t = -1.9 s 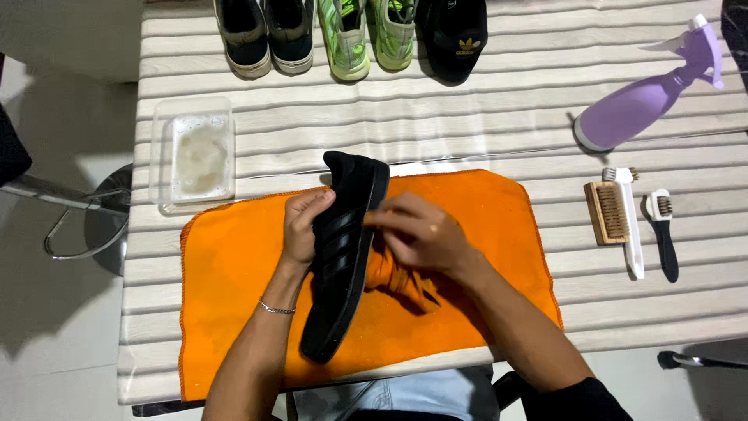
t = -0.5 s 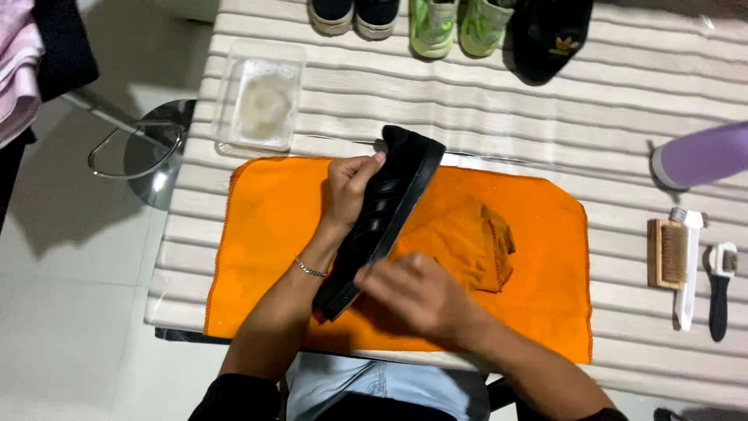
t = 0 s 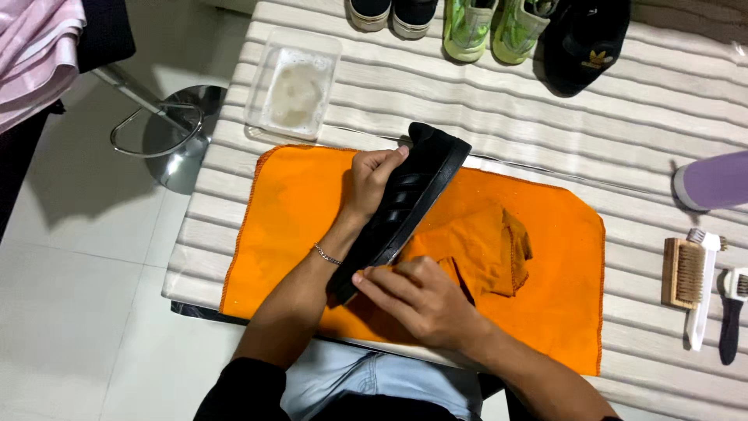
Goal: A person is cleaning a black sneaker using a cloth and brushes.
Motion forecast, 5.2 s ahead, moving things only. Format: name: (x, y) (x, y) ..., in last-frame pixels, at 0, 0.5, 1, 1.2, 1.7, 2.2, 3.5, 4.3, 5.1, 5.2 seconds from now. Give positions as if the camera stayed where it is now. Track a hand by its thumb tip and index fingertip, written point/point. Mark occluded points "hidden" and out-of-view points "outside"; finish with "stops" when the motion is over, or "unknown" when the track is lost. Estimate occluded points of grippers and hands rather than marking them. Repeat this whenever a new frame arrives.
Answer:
small orange cleaning cloth: (477, 251) (474, 249) (470, 250) (472, 249) (472, 249) (478, 247) (475, 255) (480, 252) (491, 240) (486, 243)
left hand: (405, 150)/(374, 173) (405, 150)/(373, 175) (404, 150)/(372, 173) (405, 150)/(373, 175) (405, 149)/(373, 175) (405, 153)/(378, 178) (410, 155)/(396, 181) stops
right hand: (376, 294)/(358, 274) (392, 291)/(376, 267) (370, 297)/(357, 285) (375, 294)/(364, 277) (375, 296)/(363, 286) (382, 298)/(371, 283) (448, 207)/(435, 189) (438, 225)/(425, 210) (409, 261)/(398, 254) (385, 296)/(372, 296)

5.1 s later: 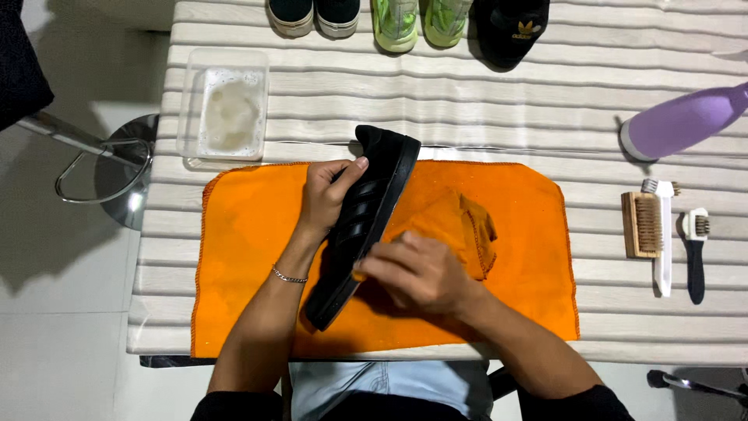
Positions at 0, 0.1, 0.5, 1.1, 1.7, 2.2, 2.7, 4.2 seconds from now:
small orange cleaning cloth: (446, 236) (442, 239) (435, 250) (433, 247) (442, 251) (442, 251) (430, 246) (454, 236)
right hand: (369, 272)/(356, 267) (351, 312)/(338, 315) (403, 203)/(390, 199) (407, 187)/(401, 176) (389, 220)/(378, 212) (392, 222)/(380, 215) (409, 184)/(399, 173) (387, 250)/(372, 243)

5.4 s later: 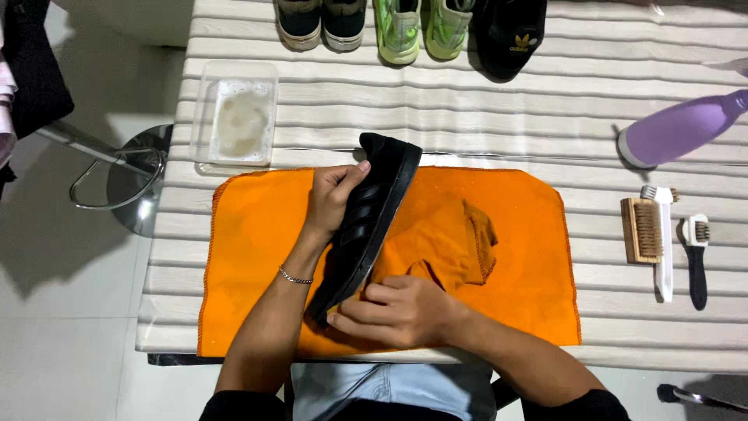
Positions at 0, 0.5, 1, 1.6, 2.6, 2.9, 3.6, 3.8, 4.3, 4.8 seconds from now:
left hand: (367, 164)/(339, 192) (366, 164)/(339, 191) (368, 162)/(336, 189) (368, 162)/(338, 190) (360, 162)/(354, 192) stops
right hand: (347, 318)/(331, 313) (350, 313)/(334, 310) (357, 305)/(334, 299) (349, 300)/(339, 289) (395, 212)/(380, 198) (398, 209)/(382, 195) (405, 185)/(393, 175) (402, 203)/(386, 194) (407, 191)/(391, 180) (393, 218)/(383, 212)

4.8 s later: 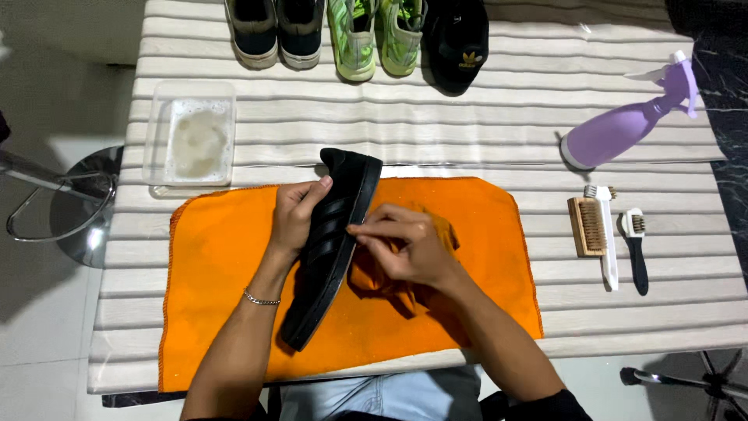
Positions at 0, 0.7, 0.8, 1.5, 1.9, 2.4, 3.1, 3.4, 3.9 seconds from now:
black sneaker: (331, 244) (332, 244) (331, 243) (333, 243) (337, 241) (338, 241) (337, 243) (339, 247) (356, 247)
small orange cleaning cloth: (404, 263) (419, 252) (414, 257) (410, 249) (406, 248) (403, 253) (402, 254) (407, 260) (431, 275)
left hand: (327, 178)/(321, 207) (328, 179)/(321, 208) (327, 177)/(320, 208) (327, 177)/(320, 208) (330, 179)/(325, 210) (333, 178)/(328, 209) (335, 180)/(329, 210) (338, 184)/(331, 221) (375, 181)/(358, 198)
right hand: (358, 232)/(348, 228) (355, 267)/(336, 260) (357, 252)/(342, 243) (352, 292)/(333, 286) (349, 310)/(324, 303) (339, 321)/(312, 323) (352, 294)/(331, 293) (337, 340)/(313, 339) (427, 262)/(426, 255)

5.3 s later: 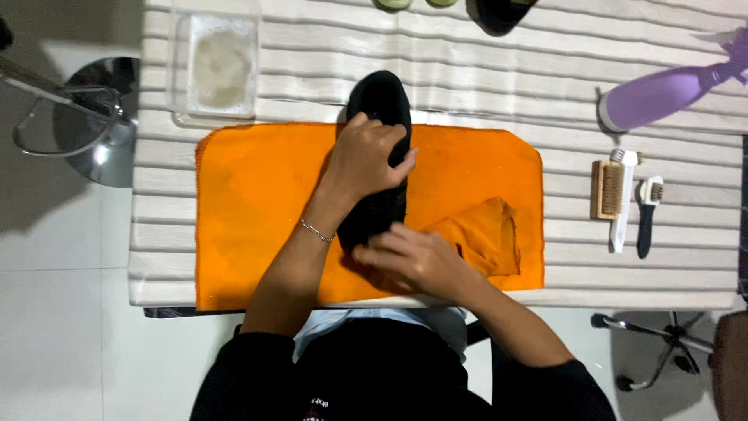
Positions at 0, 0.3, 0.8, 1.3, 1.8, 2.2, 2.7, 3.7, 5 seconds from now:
black sneaker: (375, 170) (376, 169) (376, 169) (377, 166) (377, 172) (378, 173) (377, 171) (380, 173) (504, 216)
small orange cleaning cloth: (477, 239) (476, 242) (477, 241) (476, 239) (481, 242) (484, 241) (484, 240) (488, 240) (518, 258)
left hand: (412, 151)/(401, 138) (411, 152)/(399, 143) (413, 152)/(403, 138) (410, 154)/(402, 142) (412, 153)/(399, 144) (414, 152)/(399, 143) (416, 149)/(399, 143) (416, 149)/(398, 143) (475, 190)/(460, 217)
right hand: (373, 263)/(359, 257) (379, 280)/(370, 278) (378, 280)/(368, 273) (372, 263)/(359, 254) (387, 234)/(376, 228) (388, 237)/(373, 230) (378, 254)/(366, 253) (381, 249)/(367, 246) (528, 273)/(518, 255)

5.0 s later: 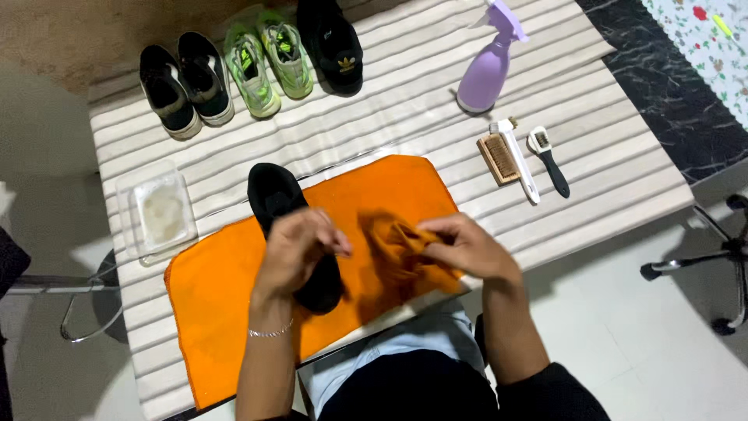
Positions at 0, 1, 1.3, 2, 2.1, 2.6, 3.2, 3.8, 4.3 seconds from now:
small orange cleaning cloth: (407, 251) (394, 226) (391, 219) (379, 216) (375, 220) (414, 223) (392, 96) (393, 185) (378, 178)
left hand: (316, 219)/(324, 242) (370, 242)/(364, 226) (384, 282)/(352, 230) (400, 245)/(383, 221) (428, 284)/(416, 258) (391, 305)/(389, 247) (294, 138)/(330, 112) (348, 207)/(349, 211) (423, 193)/(394, 166)
right hand: (423, 259)/(404, 249) (415, 258)/(383, 221) (390, 231)/(374, 225) (438, 223)/(456, 228) (432, 224)/(448, 225) (456, 204)/(466, 169) (513, 51)/(517, 33) (456, 169)/(455, 168) (428, 159)/(451, 152)

